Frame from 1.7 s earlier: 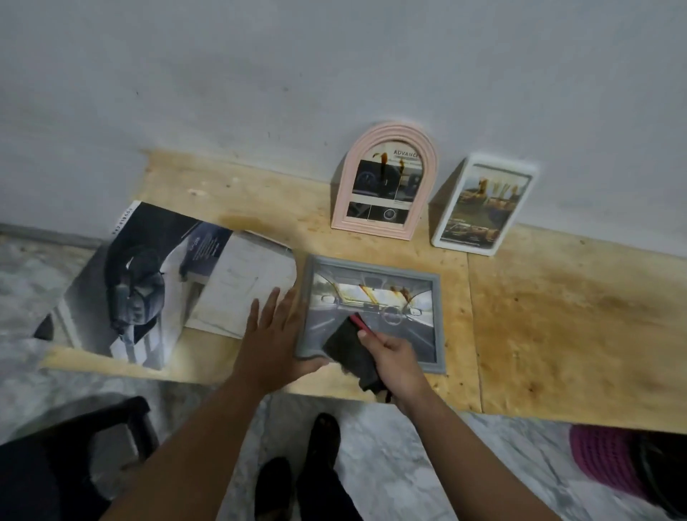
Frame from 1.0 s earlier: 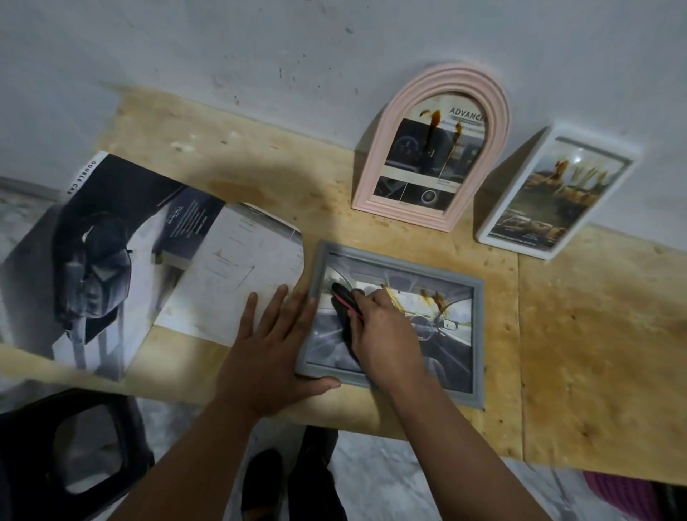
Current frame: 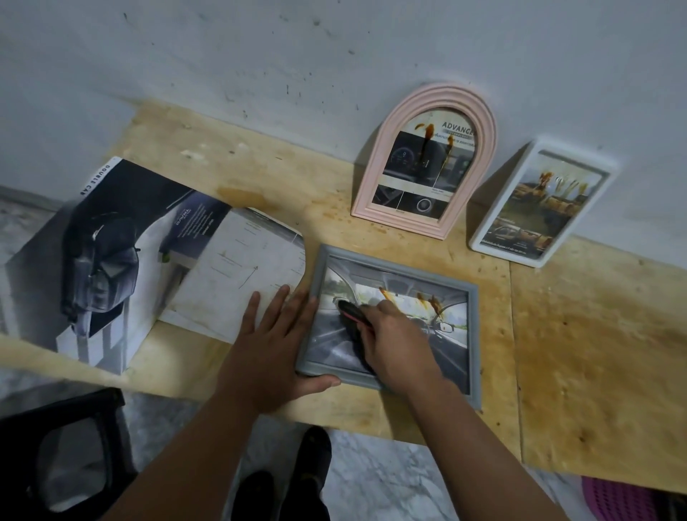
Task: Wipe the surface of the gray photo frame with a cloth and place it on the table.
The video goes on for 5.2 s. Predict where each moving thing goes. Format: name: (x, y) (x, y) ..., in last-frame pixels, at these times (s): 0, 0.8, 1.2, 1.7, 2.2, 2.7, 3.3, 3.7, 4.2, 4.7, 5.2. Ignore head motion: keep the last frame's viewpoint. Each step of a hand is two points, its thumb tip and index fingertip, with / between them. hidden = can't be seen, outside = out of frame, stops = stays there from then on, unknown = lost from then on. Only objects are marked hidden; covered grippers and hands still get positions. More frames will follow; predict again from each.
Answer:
black and red cloth: (354, 328) (334, 329) (361, 301) (351, 356) (384, 302) (378, 346) (387, 332) (413, 304) (396, 355) (388, 310) (387, 316)
right hand: (360, 319)/(356, 311) (339, 322)/(335, 319) (368, 287)/(357, 279) (358, 353)/(349, 353) (391, 290)/(385, 291) (387, 340)/(375, 340) (395, 329)/(386, 327) (418, 293)/(407, 289) (402, 352)/(394, 357) (389, 319)/(405, 284) (402, 324)/(394, 301)

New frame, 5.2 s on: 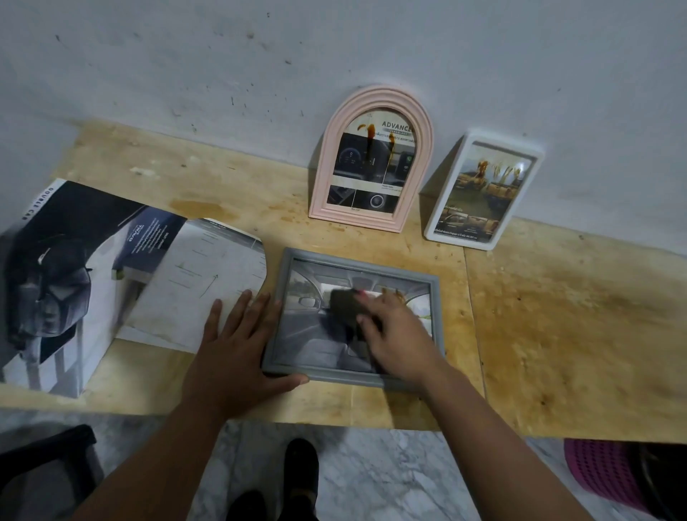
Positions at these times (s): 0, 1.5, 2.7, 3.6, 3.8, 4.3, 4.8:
black and red cloth: (348, 308) (385, 292) (389, 311) (399, 313) (382, 352) (391, 336) (416, 309)
right hand: (362, 314)/(354, 294) (395, 295)/(399, 273) (405, 311)/(392, 296) (402, 329)/(403, 310) (395, 370)/(386, 349) (397, 354)/(391, 332) (418, 318)/(420, 306)

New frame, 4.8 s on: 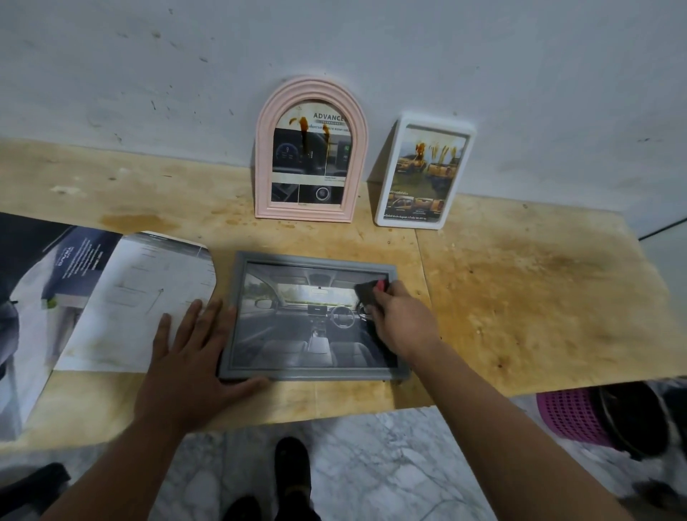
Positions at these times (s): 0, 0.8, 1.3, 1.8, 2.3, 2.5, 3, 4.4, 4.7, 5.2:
black and red cloth: (370, 294) (379, 296) (362, 357) (259, 352) (311, 286) (265, 334) (258, 276) (353, 318) (331, 320) (329, 344)
right hand: (372, 303)/(375, 291) (391, 306)/(390, 292) (367, 373)/(357, 363) (258, 365)/(249, 350) (311, 286)/(313, 277) (269, 348)/(262, 329) (256, 284)/(261, 280) (350, 331)/(346, 314) (344, 316)/(335, 304) (336, 347)/(325, 339)

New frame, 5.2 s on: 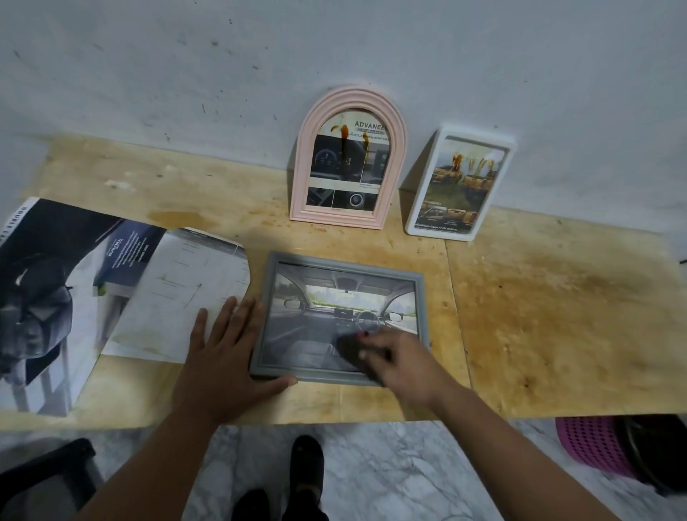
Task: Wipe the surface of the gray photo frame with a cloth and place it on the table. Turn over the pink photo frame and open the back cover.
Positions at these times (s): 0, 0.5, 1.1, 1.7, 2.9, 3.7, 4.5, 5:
gray photo frame: (342, 319) (342, 319) (342, 319) (346, 322) (308, 336) (166, 144) (183, 138) (183, 138)
black and red cloth: (354, 349) (284, 317) (478, 309) (478, 341) stops
left hand: (292, 379)/(259, 305) (291, 376)/(260, 306) (293, 380)/(261, 305) (293, 378)/(257, 304) (223, 338)/(203, 343) (64, 139)/(59, 133) (190, 179)/(190, 159) (327, 167)/(315, 126)
right hand: (363, 353)/(352, 344) (286, 331)/(284, 320) (479, 318)/(484, 301) (418, 330)/(437, 314) (409, 336)/(401, 331) (252, 166)/(266, 158) (310, 199)/(318, 199) (387, 153)/(412, 148)

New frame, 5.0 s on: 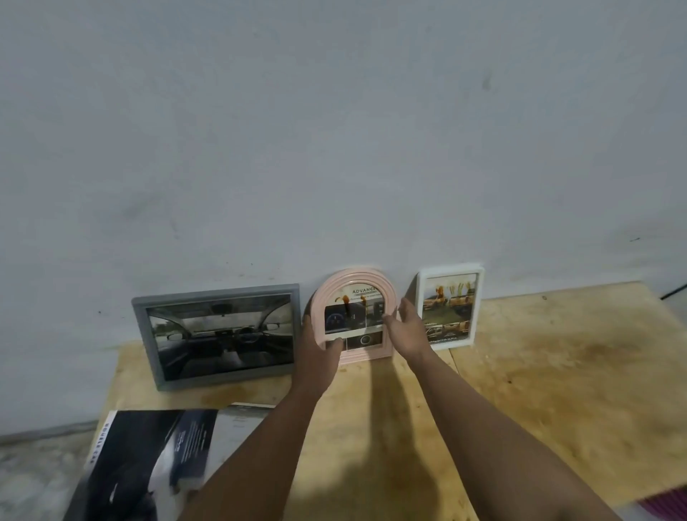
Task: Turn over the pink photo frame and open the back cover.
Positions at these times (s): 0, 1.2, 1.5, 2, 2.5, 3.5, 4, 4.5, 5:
pink arched photo frame: (353, 316) (396, 448) (387, 488) (390, 492) (391, 487) (399, 488) (402, 489) (400, 487) (396, 486)
brown arched back cover: hidden (384, 430) (378, 479) (381, 482) (382, 477) (389, 479) (390, 477) (389, 476) (420, 424)
arch-cut car picture: (353, 317) hidden hidden hidden hidden hidden hidden hidden (403, 504)
left hand: (341, 344)/(325, 311) (410, 498)/(419, 474) outside outside/(338, 485) outside/(344, 490) outside/(346, 492) outside/(339, 485) outside/(336, 496) outside/(333, 495)
right hand: (385, 314)/(402, 298) (468, 420)/(459, 437) (456, 464)/(448, 448) (451, 485)/(457, 499) (445, 471)/(446, 483) (454, 478)/(454, 479) (458, 472)/(458, 484) (460, 477)/(461, 489) (489, 434)/(484, 429)

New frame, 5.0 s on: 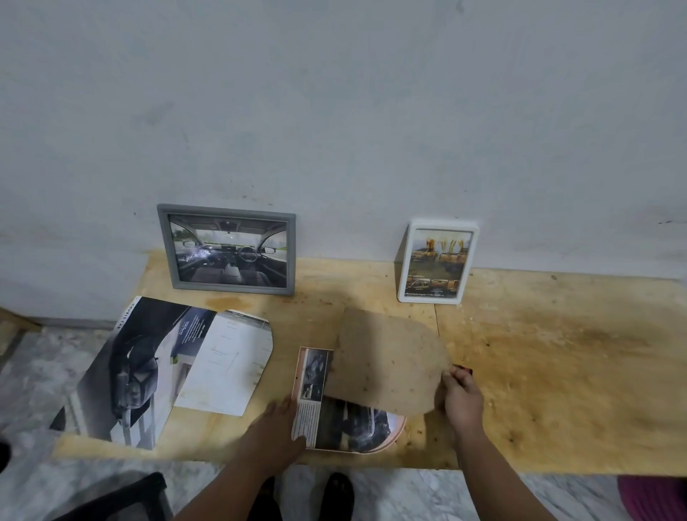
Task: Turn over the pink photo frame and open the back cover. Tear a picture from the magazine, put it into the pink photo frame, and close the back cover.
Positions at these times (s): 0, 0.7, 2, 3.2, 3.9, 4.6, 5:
brown arched back cover: (388, 361) (347, 299) stops
arch-cut car picture: (346, 419) (346, 419) (342, 400) (125, 380) (136, 384) (131, 380) (131, 380)
white paper sheet: (225, 363) (225, 363) (225, 363) (225, 363) (211, 365) (242, 364) (319, 398)
left hand: (302, 435)/(294, 394) (300, 435)/(295, 396) (302, 444)/(296, 402) (97, 419)/(102, 422) (115, 405)/(88, 375) (205, 369)/(209, 372) (284, 392)/(283, 384)
right hand: (443, 375)/(440, 372) (387, 307)/(389, 297) (361, 420)/(387, 382) (172, 363)/(171, 348) (216, 364)/(247, 313) (252, 350)/(274, 350) (370, 407)/(372, 411)

